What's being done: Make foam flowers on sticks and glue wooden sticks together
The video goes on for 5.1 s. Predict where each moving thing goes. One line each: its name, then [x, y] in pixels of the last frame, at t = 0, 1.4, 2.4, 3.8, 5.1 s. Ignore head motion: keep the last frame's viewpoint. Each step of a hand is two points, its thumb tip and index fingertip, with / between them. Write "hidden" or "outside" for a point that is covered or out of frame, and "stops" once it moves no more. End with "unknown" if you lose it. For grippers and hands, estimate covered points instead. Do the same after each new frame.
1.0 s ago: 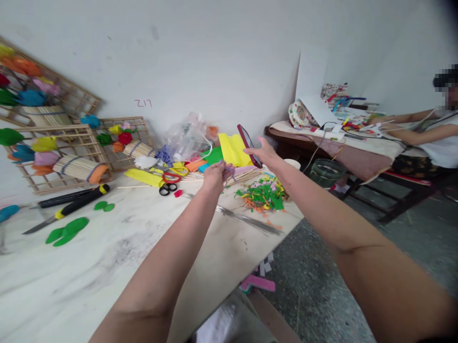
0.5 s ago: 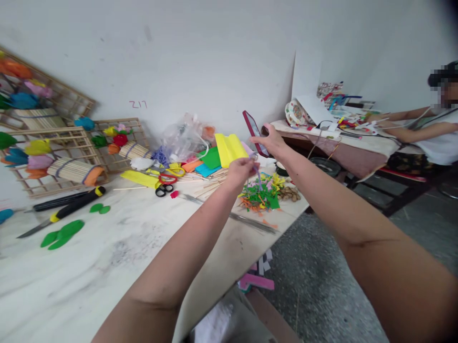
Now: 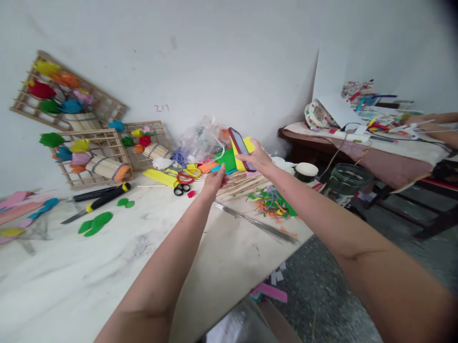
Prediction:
smartphone in red case: [242, 150] [178, 177] [186, 179] [189, 180] [190, 181]
folded yellow crepe paper: [245, 152] [245, 152] [247, 154] [240, 158] [228, 158]
folded green crepe paper: [228, 159] [228, 159] [228, 159] [235, 149] hidden
left hand: [226, 165]/[228, 176] [159, 173]/[184, 164] [169, 173]/[193, 168] [171, 173]/[195, 168] [173, 173]/[198, 170]
right hand: [237, 156]/[248, 138] [209, 167]/[209, 167] [252, 154]/[261, 154] [258, 152]/[254, 149] [238, 157]/[231, 153]

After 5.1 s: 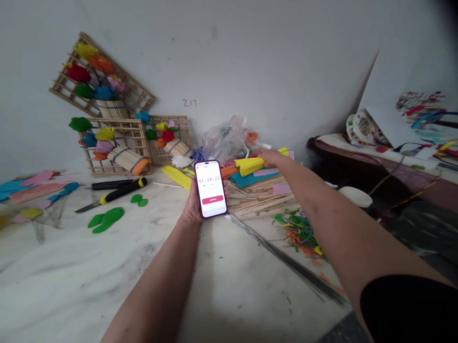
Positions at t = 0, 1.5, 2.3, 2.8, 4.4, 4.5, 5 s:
folded yellow crepe paper: [252, 165] [236, 148] [242, 155] [242, 157] [228, 160] [228, 161] [230, 169]
blue crepe paper: [247, 179] [233, 164] [253, 165] [253, 165] [253, 165] [253, 165] hidden
right hand: [264, 166]/[257, 160] [236, 153]/[227, 148] [226, 156]/[224, 153] [231, 167]/[224, 157] [234, 165]/[235, 160] [238, 165]/[235, 159] [247, 187]/[242, 186]

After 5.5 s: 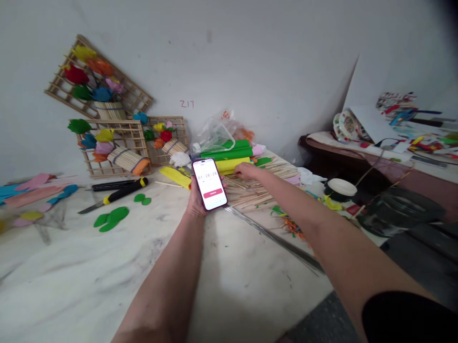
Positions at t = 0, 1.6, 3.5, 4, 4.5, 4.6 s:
pair of long wooden sticks: hidden [105, 256] [91, 295] stops
right hand: [238, 176]/[235, 176] [73, 335]/[89, 340] [162, 183]/[166, 186] [250, 188]/[247, 190] [248, 195]/[250, 195] [247, 195]/[250, 194]

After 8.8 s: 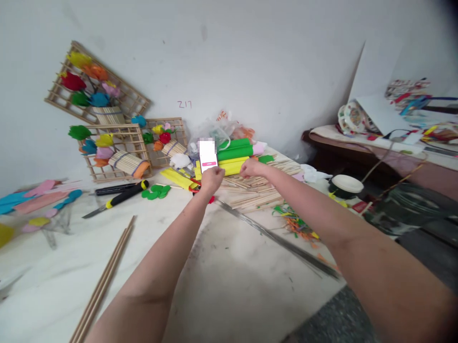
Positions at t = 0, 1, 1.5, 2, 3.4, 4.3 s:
short wooden stick: hidden hidden hidden hidden [143, 234] [184, 230]
left hand: [222, 171]/[222, 173] [250, 199]/[249, 197] [255, 202]/[256, 197] [255, 194]/[256, 193] [153, 222]/[147, 233] [198, 218]/[198, 224]
right hand: [242, 177]/[242, 178] [250, 185]/[248, 178] [272, 185]/[269, 185] unknown

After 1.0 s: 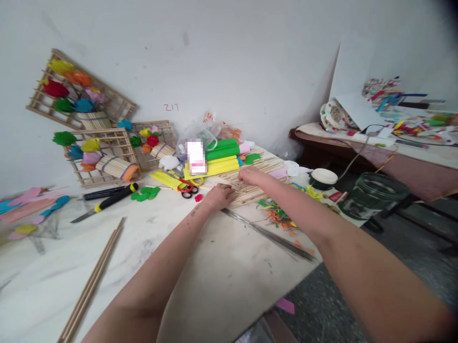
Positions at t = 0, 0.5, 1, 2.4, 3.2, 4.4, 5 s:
short wooden stick: hidden hidden hidden [133, 228] [175, 216] [119, 269] [126, 263]
short wooden stick: hidden hidden hidden hidden [182, 213] [123, 271] [129, 264]
left hand: [235, 196]/[236, 193] [241, 198]/[242, 193] [240, 190]/[241, 189] [142, 221]/[135, 232] [182, 214]/[183, 220] [132, 258]/[120, 265] [169, 240]/[158, 245]
right hand: [237, 182]/[235, 176] [257, 181]/[255, 182] unknown

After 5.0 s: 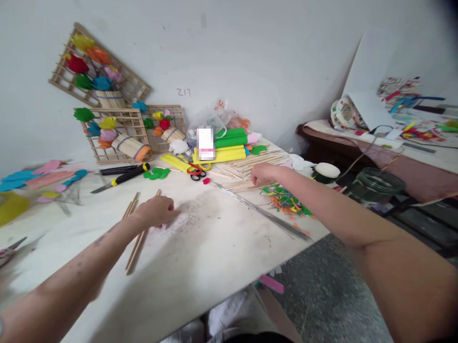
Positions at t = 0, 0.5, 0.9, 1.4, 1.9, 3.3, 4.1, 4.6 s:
pink paper strip: [272, 168] [269, 169] [267, 169] [269, 165] [246, 164] [253, 161] stops
short wooden stick: hidden hidden hidden hidden hidden hidden [250, 158] [230, 177]
left hand: [180, 213]/[170, 216] [221, 200]/[219, 196] [254, 196]/[246, 184] [255, 195]/[247, 183] [254, 196]/[248, 185] [261, 181]/[254, 179] [246, 165]/[245, 173] [229, 161]/[226, 170]
right hand: [259, 183]/[255, 185] [263, 173]/[257, 174] [272, 169]/[264, 168] [269, 162]/[269, 163] [247, 160]/[243, 157] [294, 169]/[289, 168] [280, 153]/[276, 157] [225, 181]/[229, 181]

